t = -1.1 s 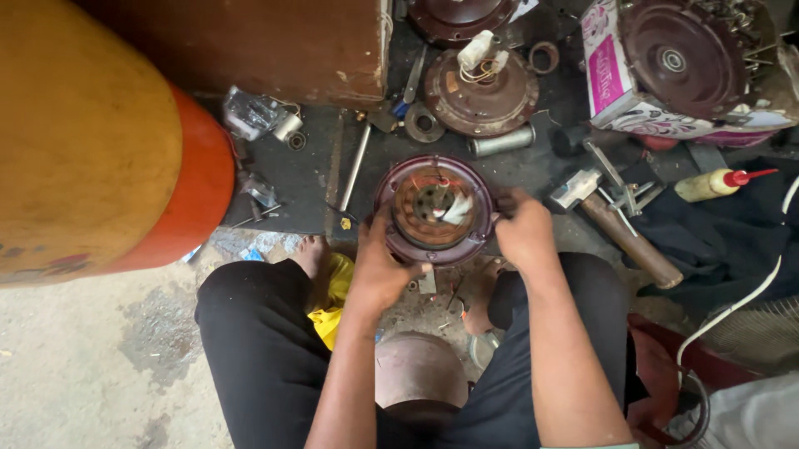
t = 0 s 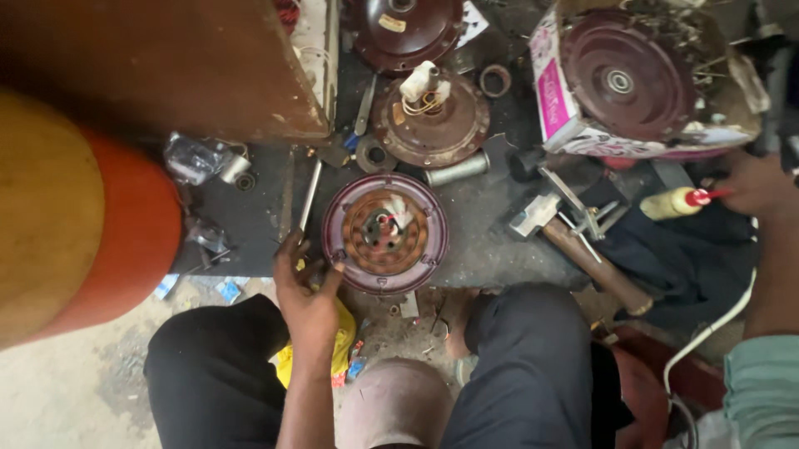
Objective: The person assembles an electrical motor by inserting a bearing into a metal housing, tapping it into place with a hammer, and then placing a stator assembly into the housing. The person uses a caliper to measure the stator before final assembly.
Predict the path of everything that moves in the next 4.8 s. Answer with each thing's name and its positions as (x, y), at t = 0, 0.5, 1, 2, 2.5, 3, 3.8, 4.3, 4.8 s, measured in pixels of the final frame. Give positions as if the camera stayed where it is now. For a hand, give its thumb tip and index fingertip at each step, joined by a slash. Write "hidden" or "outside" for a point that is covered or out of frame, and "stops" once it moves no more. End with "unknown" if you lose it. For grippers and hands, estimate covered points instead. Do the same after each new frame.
pink metal rotor ring: hidden hidden (663, 198) (414, 217) (397, 230) stops
left hand: (343, 270)/(300, 234) (337, 262)/(301, 229) (401, 272)/(339, 203) (361, 206)/(359, 196) (355, 220)/(343, 213) (357, 226)/(349, 227) stops

